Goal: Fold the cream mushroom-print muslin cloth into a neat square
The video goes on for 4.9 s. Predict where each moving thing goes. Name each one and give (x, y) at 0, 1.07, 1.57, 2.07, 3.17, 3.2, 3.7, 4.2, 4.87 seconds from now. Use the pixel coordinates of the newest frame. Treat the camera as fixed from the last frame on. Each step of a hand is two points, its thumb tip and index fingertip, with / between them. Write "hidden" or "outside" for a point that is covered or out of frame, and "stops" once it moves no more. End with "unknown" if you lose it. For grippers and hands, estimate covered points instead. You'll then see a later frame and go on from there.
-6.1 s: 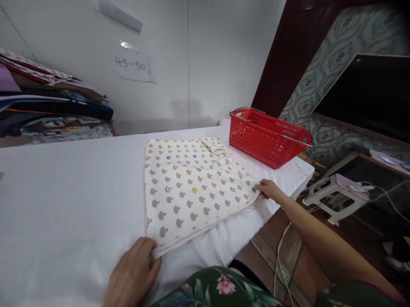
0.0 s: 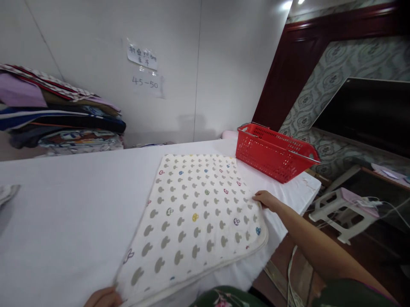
cream mushroom-print muslin cloth: (197, 209) hidden (197, 209) (197, 205) (205, 199) (204, 198) (171, 194) (129, 89) (137, 212)

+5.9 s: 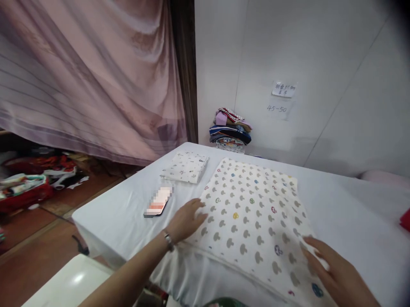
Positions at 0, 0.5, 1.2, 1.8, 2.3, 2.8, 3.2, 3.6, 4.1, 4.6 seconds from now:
cream mushroom-print muslin cloth: (250, 211) (245, 209) (247, 204) (248, 202) (247, 203) (251, 202) (250, 202) (249, 206) (248, 207) (246, 210)
left hand: (204, 216)/(205, 208) (211, 209)/(211, 200) (212, 206)/(214, 192) (211, 206)/(213, 192) (213, 206)/(214, 193) (215, 204)/(216, 192) (217, 200)/(216, 193) (232, 161)/(226, 160) (227, 158)/(223, 158) (230, 165)/(225, 161)

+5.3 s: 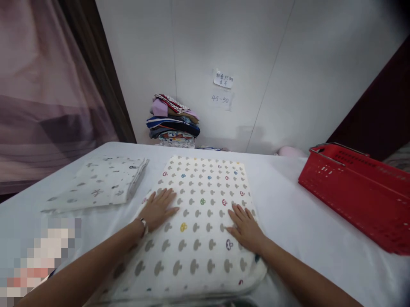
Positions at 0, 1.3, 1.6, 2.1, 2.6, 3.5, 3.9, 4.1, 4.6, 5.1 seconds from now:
left hand: (177, 203)/(175, 190) (111, 283)/(116, 256) (113, 275)/(110, 260) (110, 271)/(108, 261) (116, 258)/(114, 249) (185, 177)/(181, 168) (188, 165)/(181, 160) (185, 170)/(181, 166) (177, 190)/(174, 181) unknown
right hand: (230, 222)/(230, 205) (280, 248)/(277, 248) (266, 254)/(268, 255) (261, 250)/(261, 237) (243, 252)/(237, 232) (224, 233)/(222, 216) unknown

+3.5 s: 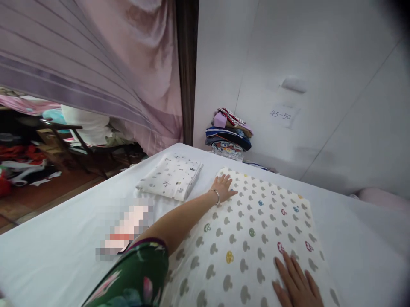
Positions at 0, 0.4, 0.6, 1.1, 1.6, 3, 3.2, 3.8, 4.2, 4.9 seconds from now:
left hand: (237, 191)/(232, 180) (238, 178)/(231, 171) (236, 183)/(231, 176) (226, 203)/(223, 190) unknown

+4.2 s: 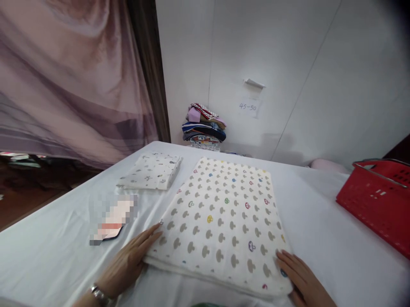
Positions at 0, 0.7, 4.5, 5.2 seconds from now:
cream mushroom-print muslin cloth: (223, 213) (226, 213) (233, 199) (235, 197)
left hand: (136, 257)/(162, 233) (159, 251)/(167, 234) (198, 170)/(193, 167) (191, 184)/(186, 180)
right hand: (291, 285)/(278, 262) (290, 282)/(279, 262) (264, 181)/(267, 175) (273, 206)/(276, 200)

